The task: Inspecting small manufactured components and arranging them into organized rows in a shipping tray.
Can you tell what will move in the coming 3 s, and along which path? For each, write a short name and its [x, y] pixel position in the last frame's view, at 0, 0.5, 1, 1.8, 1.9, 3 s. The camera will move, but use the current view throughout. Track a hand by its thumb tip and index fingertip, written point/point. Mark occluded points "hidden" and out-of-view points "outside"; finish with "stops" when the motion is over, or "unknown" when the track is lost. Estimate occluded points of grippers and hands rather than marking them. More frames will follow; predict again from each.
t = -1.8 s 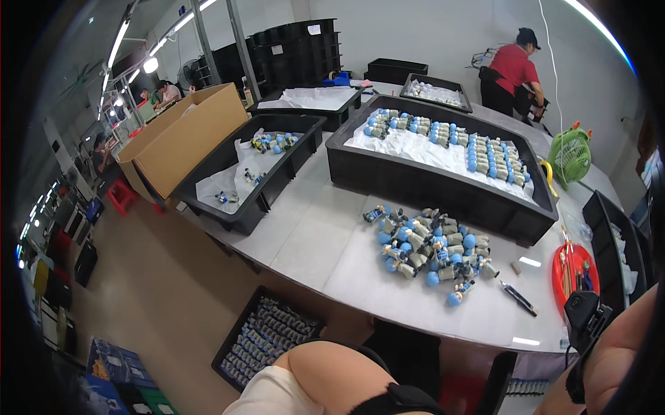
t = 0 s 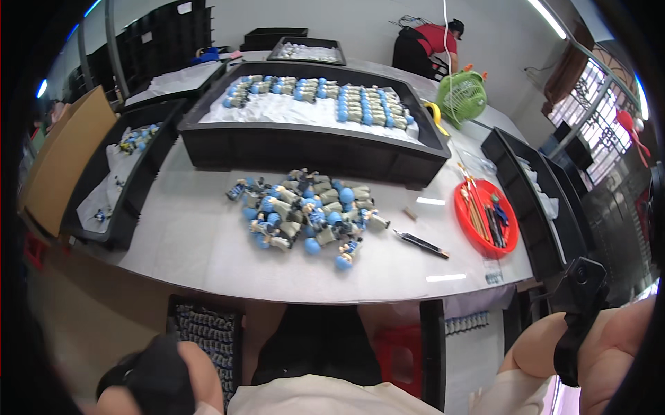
blue-haired figurine: [323, 239] [323, 239] [323, 239] [325, 239] [324, 240] [322, 258]

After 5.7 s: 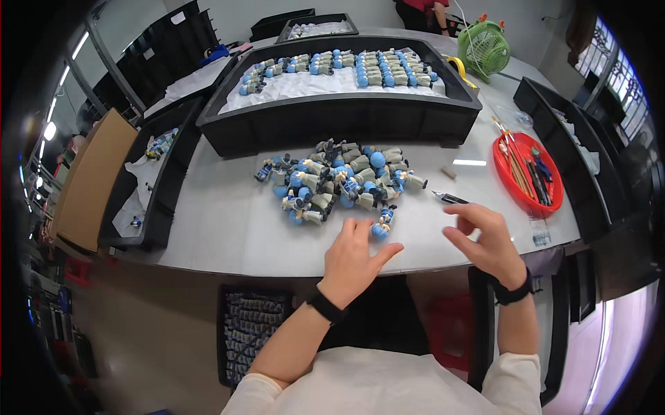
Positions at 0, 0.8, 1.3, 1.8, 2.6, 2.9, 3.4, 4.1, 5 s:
blue-haired figurine: [383, 223] [366, 229] [368, 228] [373, 230] [554, 283] [542, 286] [545, 280] stops
left hand: [385, 240]/[373, 225] [353, 231]/[352, 210] [351, 231]/[352, 213] [355, 232]/[359, 218] [336, 243]/[339, 229] [333, 244]/[337, 231] [338, 243]/[341, 233] [333, 237]/[339, 229] unknown
right hand: [464, 229]/[465, 214] [396, 228]/[375, 227] [383, 250]/[390, 221] [385, 251]/[391, 224] [553, 287]/[557, 286] [541, 292]/[544, 294] [543, 300]/[547, 292] [488, 316]/[488, 301] [508, 294]/[513, 291]

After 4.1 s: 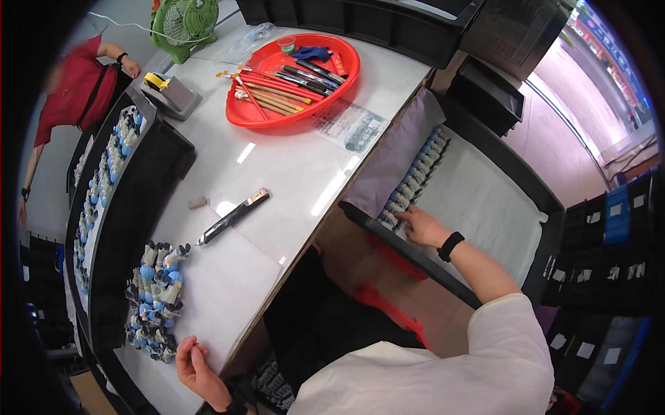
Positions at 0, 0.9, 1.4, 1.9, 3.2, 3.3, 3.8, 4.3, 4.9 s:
right hand: [412, 228]/[398, 215] [414, 186]/[416, 179] [420, 169]/[424, 168] [413, 159]/[412, 156] [408, 223]/[397, 215] [408, 218]/[399, 211] [411, 191]/[413, 186] [421, 168]/[422, 167] [419, 166]/[419, 162]

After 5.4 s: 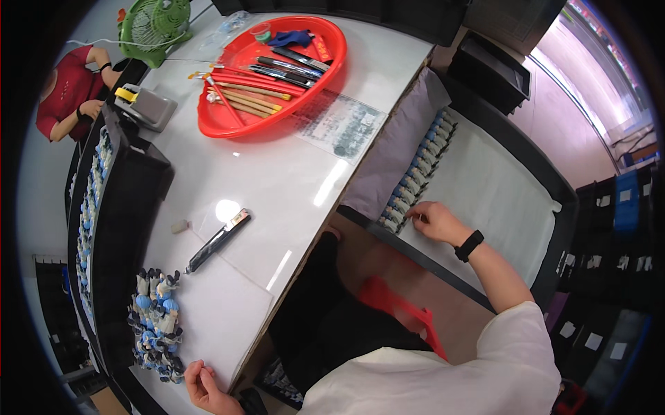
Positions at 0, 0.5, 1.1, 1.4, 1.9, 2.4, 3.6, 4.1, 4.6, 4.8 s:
blue-haired figurine: [447, 117] [447, 117] [447, 117] [447, 117] [447, 117] [447, 117] [487, 137] [469, 190] [499, 211] [513, 185]
left hand: [201, 371]/[198, 363] [204, 371]/[201, 366] [205, 370]/[202, 366] [205, 369]/[201, 365] [206, 369]/[203, 364] [206, 369]/[204, 364] [266, 364]/[270, 363] [305, 204]/[310, 196] [334, 178]/[337, 168] [414, 201]/[398, 178]
right hand: [419, 219]/[411, 213] [414, 230]/[402, 215] [418, 214]/[411, 203] [423, 193]/[423, 184] [427, 180]/[428, 170] [434, 166]/[436, 162] [490, 137]/[485, 133] [462, 170]/[457, 169] [480, 181]/[478, 169] [489, 156]/[487, 137]

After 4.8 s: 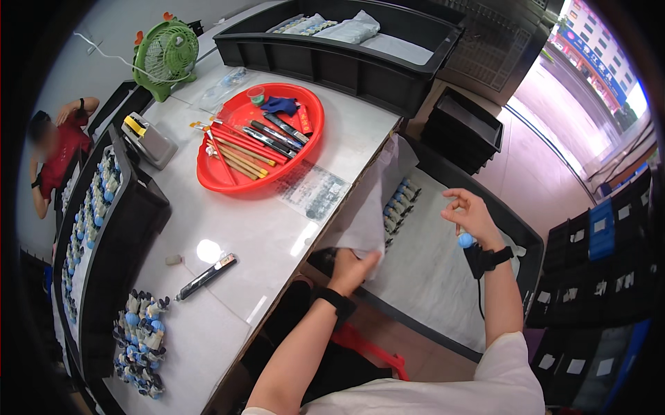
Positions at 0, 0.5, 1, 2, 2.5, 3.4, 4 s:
blue-haired figurine: [464, 238] [450, 194] [435, 215] [419, 210] [417, 213] [414, 227] hidden
white tissue paper sheet: [366, 207] [385, 242] [364, 208] stops
left hand: [377, 255]/[364, 234] [418, 308]/[415, 292] [297, 238]/[305, 227] unknown
right hand: [444, 214]/[445, 196] [422, 168]/[430, 150] [433, 198]/[434, 194] [411, 197]/[416, 194] [411, 198]/[416, 195] [403, 212]/[408, 209] unknown

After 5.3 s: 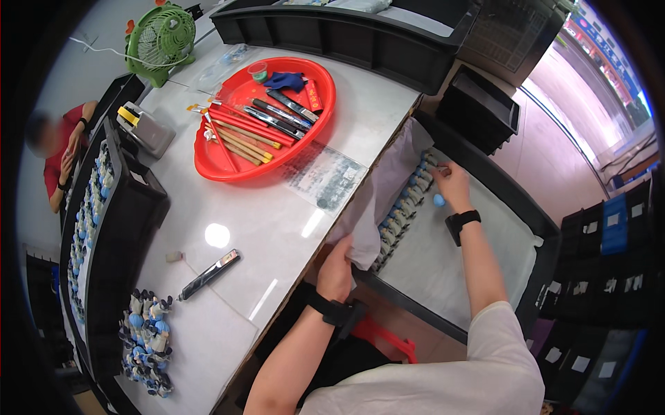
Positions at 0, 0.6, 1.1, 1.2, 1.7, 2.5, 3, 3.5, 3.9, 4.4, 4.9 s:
blue-haired figurine: [439, 197] [492, 223] [463, 336] [487, 313] [541, 302] [480, 268] [422, 175] stops
white tissue paper sheet: [379, 192] [406, 261] [423, 256] [430, 253] [463, 235] [437, 227] [432, 228] [428, 233] stops
left hand: [341, 238]/[335, 224] [441, 297]/[445, 279] [446, 314]/[454, 301] [441, 310]/[449, 297] [443, 327]/[452, 303] [421, 285]/[405, 278] stops
right hand: [434, 174]/[441, 168] [449, 191]/[448, 149] [430, 322]/[408, 300] [460, 284]/[453, 266] [544, 283]/[543, 284] [465, 252]/[463, 245] [416, 153]/[419, 151] [410, 153]/[419, 152] [410, 151]/[418, 148] [419, 144]/[420, 145] [422, 147]/[425, 147]

